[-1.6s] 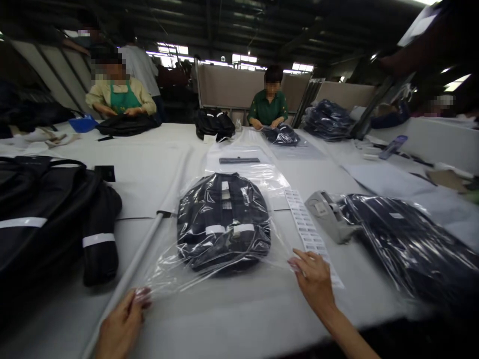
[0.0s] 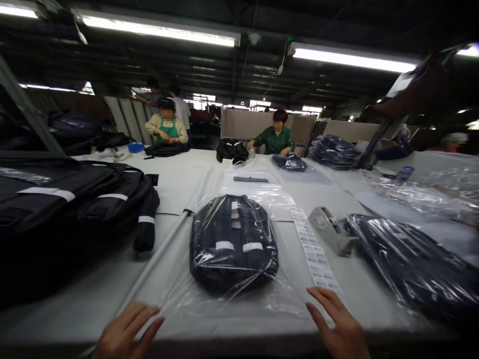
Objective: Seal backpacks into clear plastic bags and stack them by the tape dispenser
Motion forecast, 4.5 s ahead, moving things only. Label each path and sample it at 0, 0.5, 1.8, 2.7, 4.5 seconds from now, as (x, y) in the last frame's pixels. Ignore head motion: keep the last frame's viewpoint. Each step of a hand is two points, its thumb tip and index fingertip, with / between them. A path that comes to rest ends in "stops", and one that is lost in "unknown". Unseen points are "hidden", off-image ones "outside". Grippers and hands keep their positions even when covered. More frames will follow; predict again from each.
right hand: (310, 306)/(307, 290) (253, 283)/(251, 285) (284, 292)/(270, 289) (286, 277)/(278, 274) (296, 249)/(288, 255)

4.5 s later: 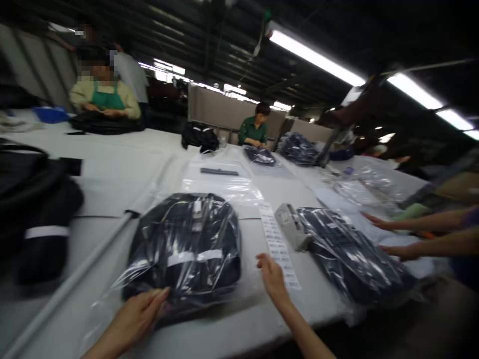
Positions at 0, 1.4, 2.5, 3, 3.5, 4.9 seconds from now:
black backpack in clear plastic bag: (187, 249) (188, 255) (190, 258) (190, 258) (187, 265) (193, 274)
left hand: (168, 293)/(154, 318) (178, 312)/(199, 292) outside outside (65, 317)/(68, 342) (90, 337)/(104, 335)
right hand: (262, 261)/(253, 265) (207, 303)/(205, 299) (269, 313)/(257, 305) (263, 314)/(248, 316) (264, 295)/(258, 309) (245, 284)/(242, 294)

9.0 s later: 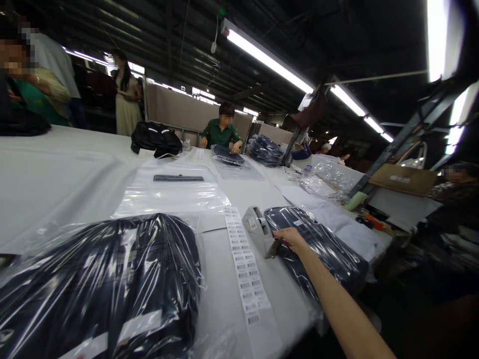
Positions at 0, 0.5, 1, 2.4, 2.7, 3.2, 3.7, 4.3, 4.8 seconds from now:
black backpack in clear plastic bag: hidden (103, 328) (90, 343) (79, 349) (91, 342) outside outside outside outside
piece of clear tape: hidden (282, 251) outside hidden hidden hidden hidden hidden hidden
right hand: (276, 229)/(276, 234) (280, 255)/(284, 262) outside outside outside outside/(120, 357) outside outside outside

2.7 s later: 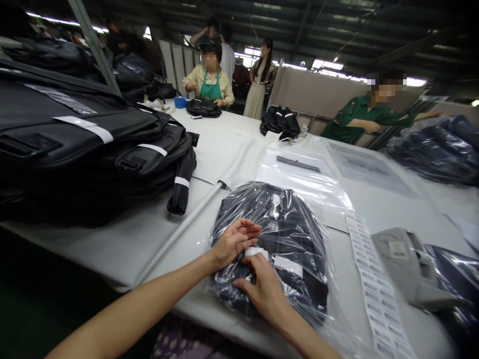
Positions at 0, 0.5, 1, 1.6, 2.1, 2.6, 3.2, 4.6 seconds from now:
black backpack in clear plastic bag: (271, 249) (269, 249) (275, 251) (280, 255) (272, 257) (274, 257) (275, 255) (272, 250)
left hand: (251, 237)/(254, 227) (236, 294)/(246, 288) (244, 305)/(238, 306) (217, 336)/(216, 347) (258, 336)/(289, 337) outside/(250, 351) (230, 349)/(227, 343) (237, 347)/(254, 329)
right hand: (240, 281)/(243, 268) outside/(316, 276) (349, 342)/(341, 338) outside outside outside outside outside/(294, 355)

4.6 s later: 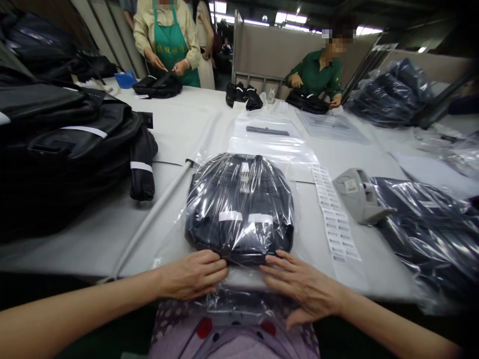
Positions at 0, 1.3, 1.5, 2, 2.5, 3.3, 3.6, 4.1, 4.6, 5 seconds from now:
left hand: (217, 292)/(231, 275) (219, 254)/(228, 249) (218, 248)/(226, 252) (221, 234)/(223, 246) (224, 226)/(222, 244) (235, 234)/(260, 228) (239, 235)/(260, 228) (231, 234)/(260, 229) (225, 235)/(242, 216) (226, 233)/(236, 214)
right hand: (287, 320)/(266, 282) (285, 264)/(276, 262) (284, 260)/(275, 259) (284, 239)/(281, 254) (275, 232)/(281, 247) (270, 233)/(279, 240) (312, 210)/(306, 216) (329, 224)/(328, 225) (252, 214)/(250, 205) (232, 235)/(233, 240)

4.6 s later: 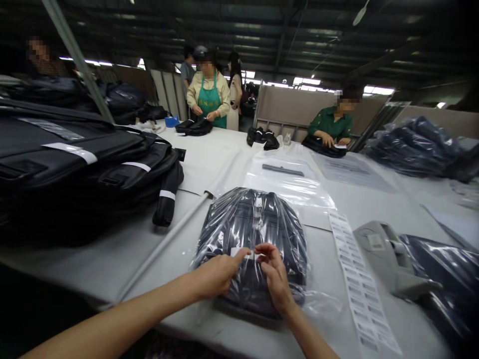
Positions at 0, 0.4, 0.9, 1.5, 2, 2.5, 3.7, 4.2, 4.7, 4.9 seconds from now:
black backpack in clear plastic bag: (253, 249) (253, 252) (254, 251) (248, 250) (250, 250) (248, 244) hidden (243, 241) (248, 246) (245, 247)
piece of clear tape: hidden hidden hidden hidden hidden hidden hidden (424, 294) (388, 276) (302, 287)
left hand: (231, 277)/(252, 258) (233, 276)/(245, 257) (159, 314)/(180, 290) (170, 268)/(172, 268) (151, 278)/(139, 270) (265, 328)/(279, 293) unknown
right hand: (262, 259)/(261, 247) (239, 280)/(239, 286) (242, 279)/(243, 288) (241, 271)/(242, 282) (238, 274)/(243, 275) (266, 245)/(266, 244) (422, 260)/(424, 270) (430, 290)/(441, 301) (371, 282)/(371, 284) (311, 290)/(308, 297)

